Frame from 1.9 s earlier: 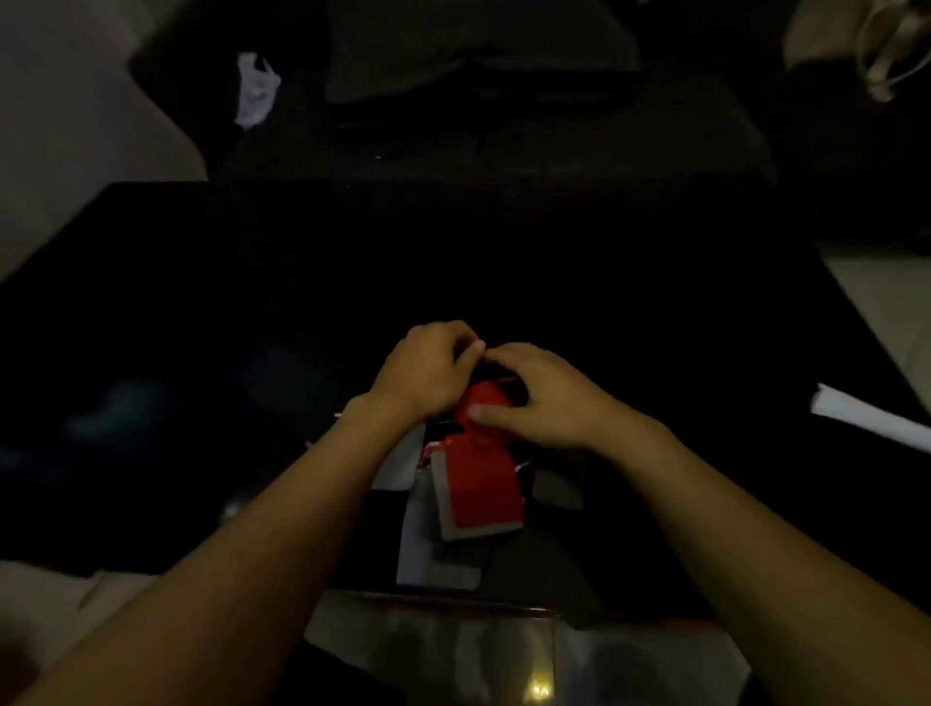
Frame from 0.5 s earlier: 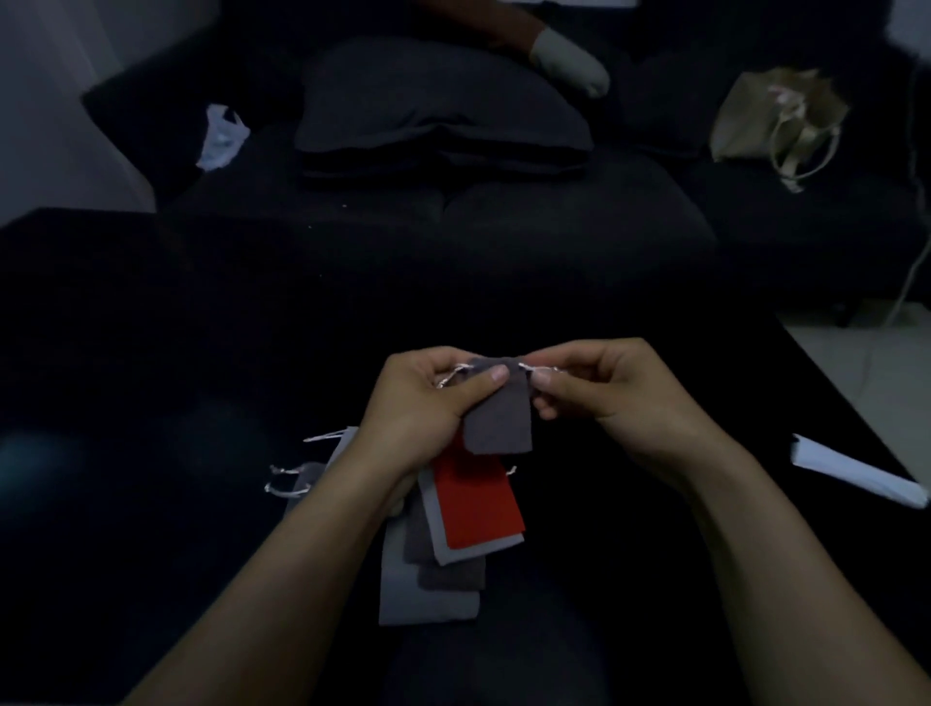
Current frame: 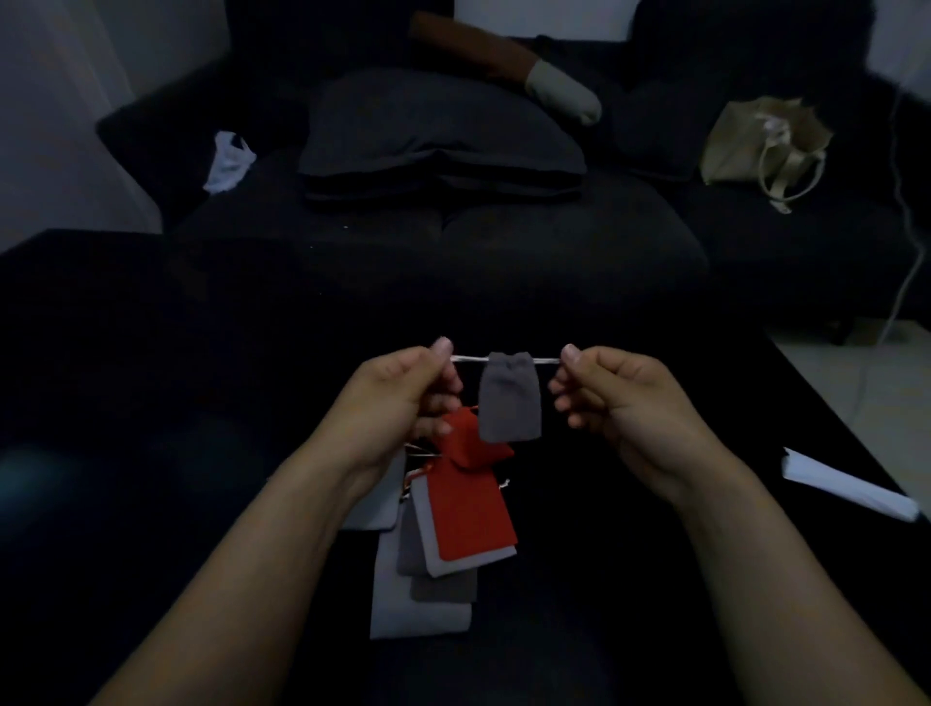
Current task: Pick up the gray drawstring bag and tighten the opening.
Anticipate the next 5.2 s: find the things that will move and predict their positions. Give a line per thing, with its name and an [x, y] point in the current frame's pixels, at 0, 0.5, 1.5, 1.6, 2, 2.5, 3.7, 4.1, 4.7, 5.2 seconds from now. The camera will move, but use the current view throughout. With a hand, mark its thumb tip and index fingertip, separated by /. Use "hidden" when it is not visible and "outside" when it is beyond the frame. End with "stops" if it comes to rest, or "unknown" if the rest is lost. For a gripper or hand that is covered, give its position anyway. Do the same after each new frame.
small dark gray drawstring bag: [509, 399] [503, 402] [484, 418] [471, 419] [477, 435] [478, 490] [502, 468] [496, 450] [483, 450] [475, 441]
left hand: [447, 341]/[457, 377] [424, 321]/[435, 340] [480, 342]/[502, 340] [474, 340]/[502, 339] [484, 346]/[516, 357] [526, 410]/[532, 442] [504, 391]/[515, 383] [503, 381]/[513, 370] [510, 369]/[516, 359] [495, 356]/[509, 349]
right hand: [565, 348]/[557, 379] [549, 324]/[563, 349] [524, 355]/[513, 342] [522, 355]/[511, 349] [522, 355]/[513, 356] [515, 390]/[512, 394] [500, 410]/[491, 406] [499, 389]/[502, 397] [500, 375]/[478, 377] [499, 376]/[467, 376]

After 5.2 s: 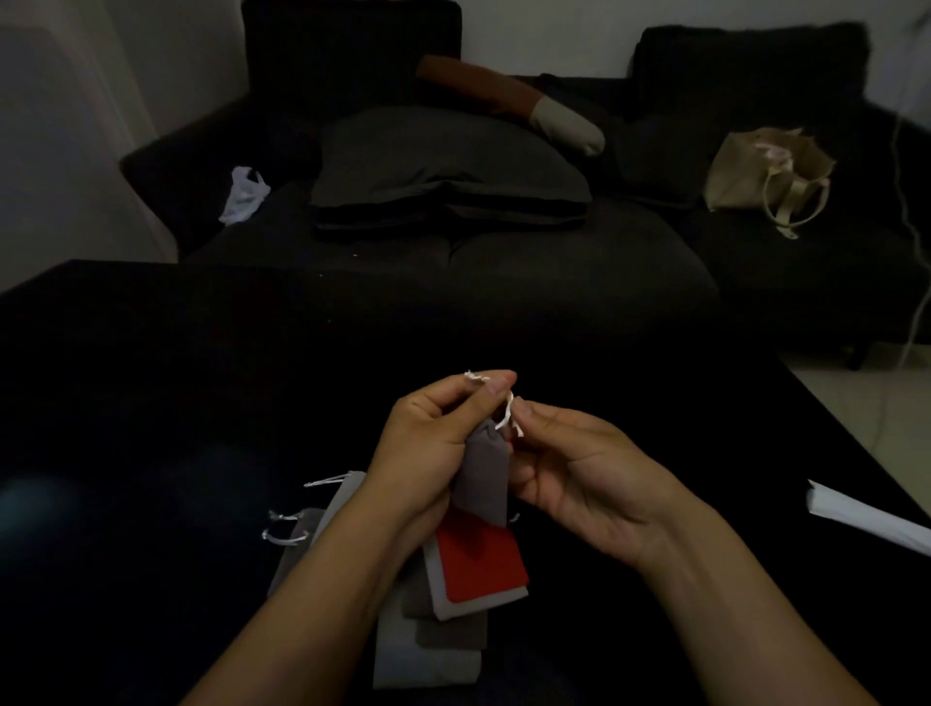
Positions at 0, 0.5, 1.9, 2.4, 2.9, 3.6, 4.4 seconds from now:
small dark gray drawstring bag: [484, 475] [497, 429] [502, 422] [487, 470] [506, 490] [478, 524] [493, 486]
left hand: [504, 385]/[519, 378] [441, 377]/[457, 383] [506, 431]/[510, 444] [502, 394]/[520, 418] [505, 436]/[524, 432] [506, 466]/[520, 478] [496, 425]/[506, 399]
right hand: [508, 406]/[475, 406] [523, 400]/[517, 410] [524, 440]/[522, 449] [513, 436]/[523, 464] [525, 434]/[519, 409] [506, 471]/[511, 468] [540, 438]/[528, 428]

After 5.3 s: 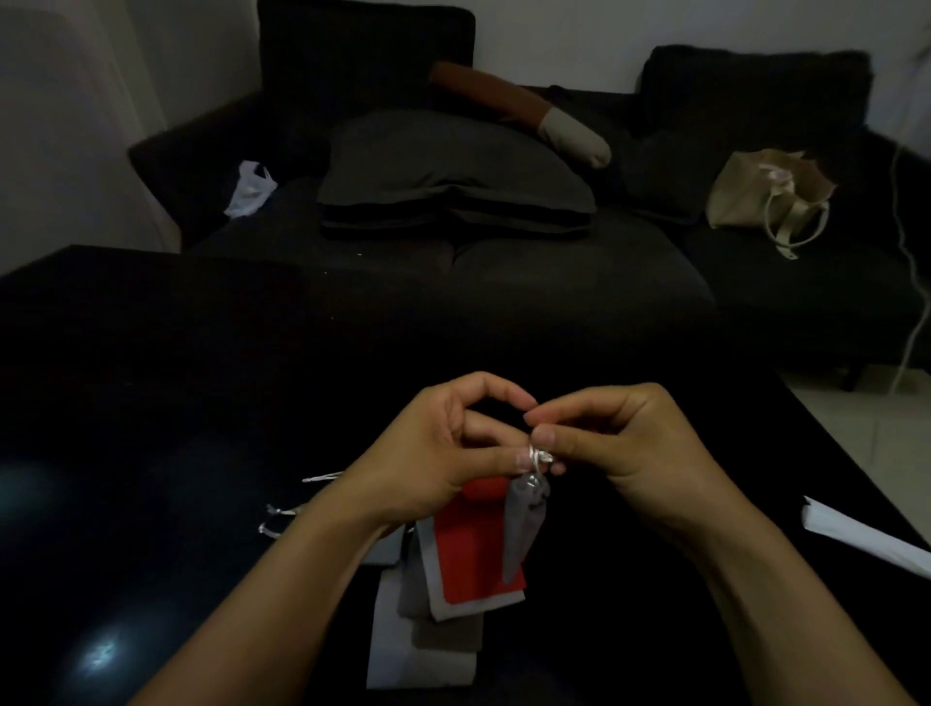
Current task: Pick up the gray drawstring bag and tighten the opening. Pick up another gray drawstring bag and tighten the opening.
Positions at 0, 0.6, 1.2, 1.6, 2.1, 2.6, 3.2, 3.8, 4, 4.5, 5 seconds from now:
small dark gray drawstring bag: [522, 524] [537, 489] [550, 511] [536, 485] [536, 478] [531, 500] [513, 499] [523, 428] [523, 431] [603, 485] [604, 498]
left hand: [536, 458]/[537, 408] [532, 426]/[543, 393] [553, 444]/[548, 373] [531, 426]/[539, 401] [522, 419]/[531, 409] [525, 438]/[527, 433] [523, 443]/[536, 422] [485, 380]/[501, 380] [483, 379]/[500, 376] [472, 445]/[460, 412] [331, 530]/[298, 501]
right hand: [536, 441]/[528, 425] [540, 418]/[536, 419] [545, 411]/[541, 417] [540, 423]/[534, 432] [526, 428]/[523, 428] [521, 411]/[533, 453] [523, 436]/[525, 447] [545, 387]/[534, 410] [548, 384]/[538, 403] [591, 475]/[613, 481] [375, 609]/[407, 477]

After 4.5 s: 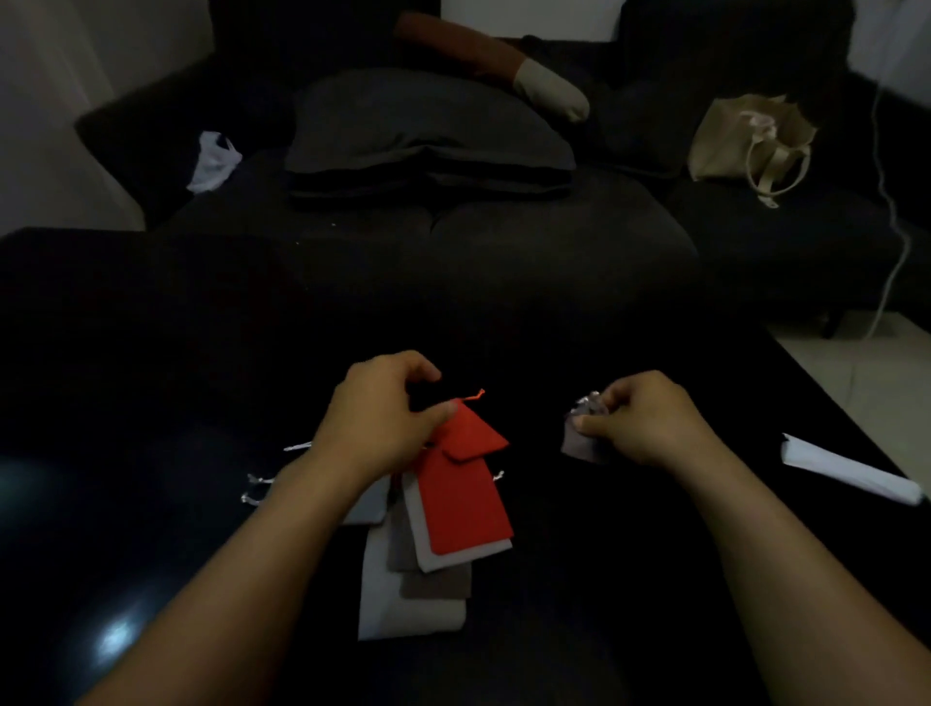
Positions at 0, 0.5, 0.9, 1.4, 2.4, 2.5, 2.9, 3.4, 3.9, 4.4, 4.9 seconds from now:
small dark gray drawstring bag: [258, 492] [258, 492] [160, 610] [86, 511] [502, 361] [515, 361] [489, 400] [459, 332] [476, 367] [454, 381] [483, 432]
left hand: [452, 403]/[439, 371] [314, 496]/[280, 470] [234, 510]/[240, 508] [266, 402]/[279, 419] [435, 310]/[468, 304] [440, 317]/[466, 313] [422, 370]/[421, 390] [415, 267]/[434, 307] [480, 320]/[481, 289] [469, 324]/[499, 321] [505, 351]/[505, 397]
right hand: [574, 426]/[596, 430] [360, 566]/[389, 439] [370, 499]/[391, 438] [287, 482]/[288, 400] [476, 390]/[467, 362] [491, 398]/[487, 359] [536, 373]/[531, 373] [524, 326]/[533, 350] [527, 311]/[513, 331] [493, 355]/[488, 325] [506, 352]/[503, 335]

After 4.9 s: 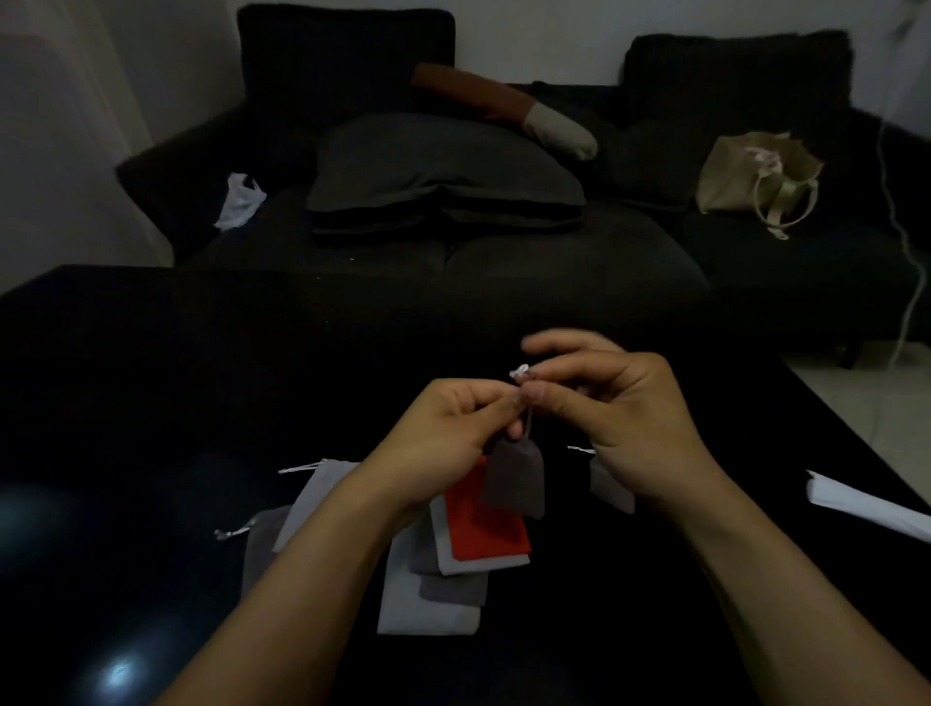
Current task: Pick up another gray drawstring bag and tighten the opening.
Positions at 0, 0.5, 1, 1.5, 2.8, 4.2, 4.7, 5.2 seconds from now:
small dark gray drawstring bag: [514, 477] [521, 487] [488, 458] [500, 463] [521, 395] [506, 459] [513, 422] [492, 459]
left hand: [524, 388]/[525, 434] [520, 387]/[542, 440] [489, 378]/[509, 386] [518, 397]/[533, 389] [459, 338]/[475, 334] [501, 421]/[500, 434] [502, 383]/[515, 393] [522, 385]/[529, 395]
right hand: [526, 390]/[522, 373] [539, 394]/[526, 384] [517, 408]/[500, 386] [508, 422]/[503, 391] [559, 365]/[561, 345] [527, 424]/[537, 443] [537, 399]/[532, 388] [526, 415]/[511, 388]

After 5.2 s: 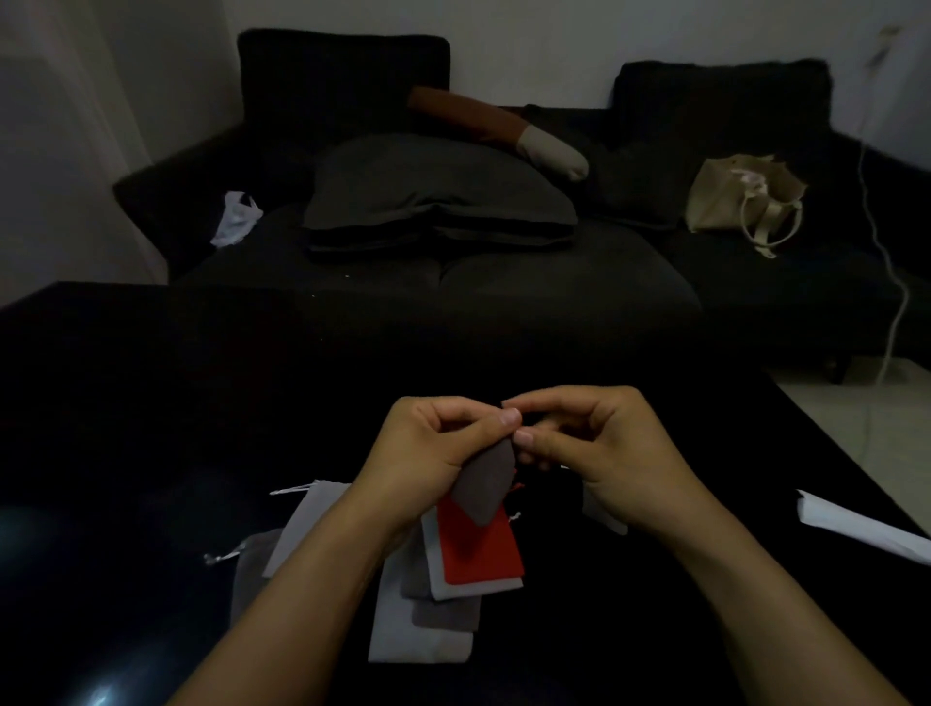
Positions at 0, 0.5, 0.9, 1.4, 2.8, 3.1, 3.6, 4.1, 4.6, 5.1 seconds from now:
small dark gray drawstring bag: [484, 482] [488, 477] [490, 485] [474, 466] [509, 454] [501, 458] [504, 469] [505, 476] [516, 529] [526, 463]
left hand: [513, 408]/[521, 417] [508, 416]/[525, 425] [512, 429]/[525, 417] [492, 411]/[495, 397] [505, 395]/[518, 386] [514, 397]/[518, 386] [518, 405]/[516, 391] [521, 424]/[531, 408] [516, 478]/[524, 469] [506, 414]/[508, 428]
right hand: [518, 437]/[502, 410] [527, 422]/[522, 423] [522, 421]/[517, 421] [542, 430]/[531, 428] [516, 410]/[513, 399] [514, 416]/[509, 409] [528, 413]/[508, 421] [524, 407]/[521, 426] [513, 456]/[510, 475] [542, 399]/[546, 428]

